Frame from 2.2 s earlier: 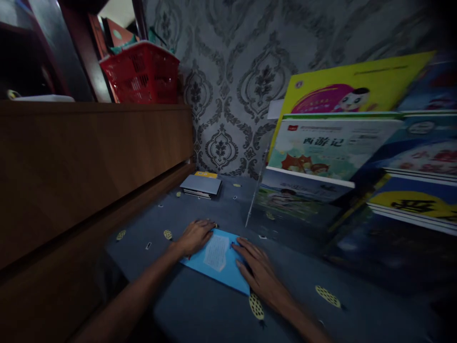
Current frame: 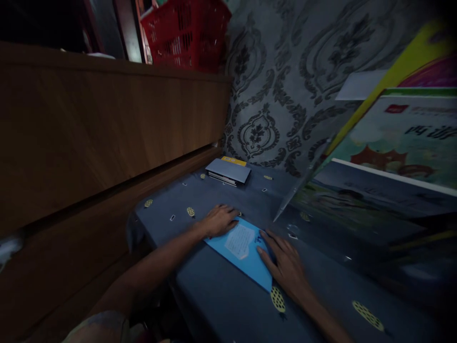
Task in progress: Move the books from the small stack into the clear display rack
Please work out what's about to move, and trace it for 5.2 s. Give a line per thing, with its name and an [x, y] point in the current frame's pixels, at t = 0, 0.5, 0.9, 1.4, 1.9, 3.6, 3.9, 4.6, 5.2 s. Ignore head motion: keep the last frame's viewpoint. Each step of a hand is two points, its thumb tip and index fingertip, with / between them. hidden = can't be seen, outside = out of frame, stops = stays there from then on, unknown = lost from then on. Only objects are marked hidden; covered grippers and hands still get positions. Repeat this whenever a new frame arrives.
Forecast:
blue paperback with a girl on the cover: [241, 247] [251, 290] [241, 306] [243, 309] [242, 303] [256, 297] [296, 312] [311, 262] [304, 287]
left hand: [239, 223]/[241, 217] [265, 258]/[258, 243] [279, 276]/[269, 262] [272, 261]/[270, 260] [271, 260]/[269, 260] [214, 325]/[245, 332] [280, 315]/[280, 278] [295, 216]/[294, 223] [297, 238]/[318, 262]

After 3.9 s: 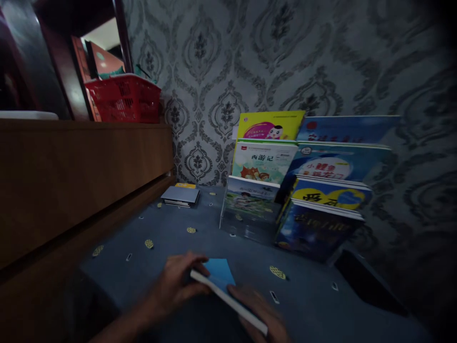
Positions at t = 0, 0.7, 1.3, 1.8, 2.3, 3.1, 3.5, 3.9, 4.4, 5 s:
blue paperback with a girl on the cover: [223, 284] [233, 247] [233, 268] [229, 264] [230, 260] [235, 256] [231, 255] [217, 274] [216, 263] [215, 255]
left hand: [208, 287]/[209, 263] [219, 218]/[223, 223] [226, 234]/[241, 247] unknown
right hand: [241, 311]/[230, 286] [248, 245]/[237, 242] [246, 256]/[237, 251] [245, 255]/[236, 261] [244, 253]/[233, 255] [255, 244]/[239, 245] [251, 247]/[245, 247] [245, 255]/[242, 246] [247, 252]/[245, 248] [244, 247]/[234, 251]

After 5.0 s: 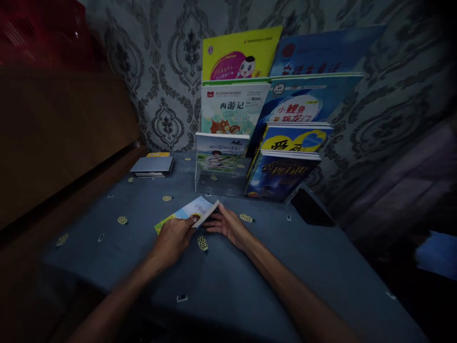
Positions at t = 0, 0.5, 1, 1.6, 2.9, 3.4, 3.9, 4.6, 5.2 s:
blue paperback with a girl on the cover: [189, 216] [190, 226] [191, 228] [203, 222] [216, 165] [218, 136] [218, 140] [218, 152] [220, 152]
left hand: [192, 227]/[198, 226] [192, 227]/[194, 232] [192, 220]/[191, 212] [196, 185]/[198, 192] [206, 145]/[205, 149] [201, 116]/[203, 117] [202, 126]/[201, 128] [201, 138]/[200, 141] [201, 137]/[202, 141]
right hand: [216, 203]/[207, 208] [216, 204]/[210, 211] [211, 215]/[209, 206] [217, 207]/[213, 212] [229, 163]/[225, 160] [237, 131]/[232, 131] [236, 139]/[235, 141] [237, 151]/[238, 149] [242, 148]/[239, 147]

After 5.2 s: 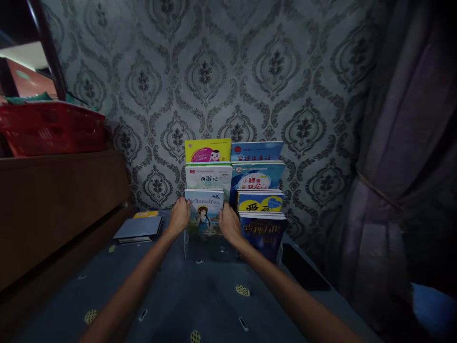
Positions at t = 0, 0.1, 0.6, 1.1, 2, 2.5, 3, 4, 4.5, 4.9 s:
left hand: [187, 202]/[188, 205] [187, 202]/[188, 205] [187, 202]/[188, 205] [187, 201]/[188, 205] [188, 201]/[189, 204] [187, 200]/[188, 201] [189, 196]/[190, 195] [192, 179]/[192, 178] [185, 206]/[188, 210] [186, 203]/[188, 209]
right hand: [223, 211]/[220, 209] [223, 212]/[221, 210] [224, 214]/[221, 210] [225, 211]/[221, 209] [226, 213]/[222, 209] [221, 212]/[229, 201] [222, 213]/[228, 203] [220, 213]/[227, 202] [220, 213]/[226, 203] [222, 215]/[220, 212]

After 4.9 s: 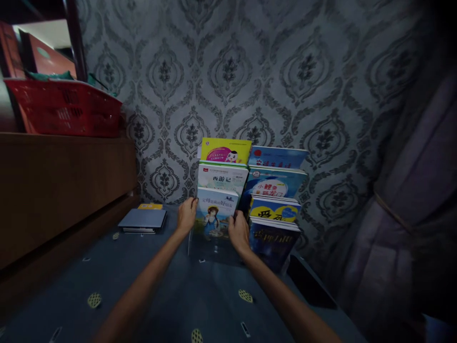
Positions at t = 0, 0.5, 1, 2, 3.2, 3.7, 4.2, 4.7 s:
left hand: [196, 200]/[197, 207] [196, 199]/[198, 202] [198, 196]/[200, 187] [197, 195]/[200, 189] [229, 226]/[231, 224] unknown
right hand: [231, 217]/[229, 214] [232, 217]/[228, 213] [232, 217]/[228, 213] [237, 234]/[230, 225] [229, 274]/[222, 271] stops

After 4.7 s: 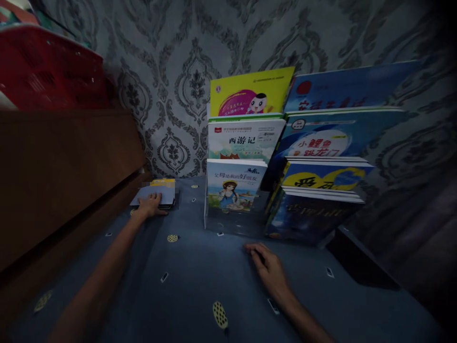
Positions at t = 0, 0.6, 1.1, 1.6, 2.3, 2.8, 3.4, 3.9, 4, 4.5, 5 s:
plain gray-blue notebook: [154, 195] [154, 196] [153, 197] [148, 204] [157, 249] [200, 303] [202, 297] [207, 301] [208, 302] [216, 305] [231, 332]
left hand: [166, 213]/[163, 196] [161, 206]/[158, 203] [157, 206]/[160, 204] [149, 214]/[154, 212] [155, 268]/[165, 258] [195, 316]/[200, 302] [169, 267]/[179, 253] [204, 335]/[207, 306] [204, 341]/[210, 312] [194, 331]/[210, 316] [200, 276]/[192, 262]
right hand: [251, 251]/[242, 249] [251, 251]/[242, 250] [250, 251]/[242, 250] [250, 251]/[242, 251] [244, 257]/[234, 255] [216, 300]/[207, 282] [229, 292]/[219, 276] [232, 285]/[224, 280] [231, 284]/[225, 281] [239, 281]/[238, 296] [261, 290]/[246, 281]

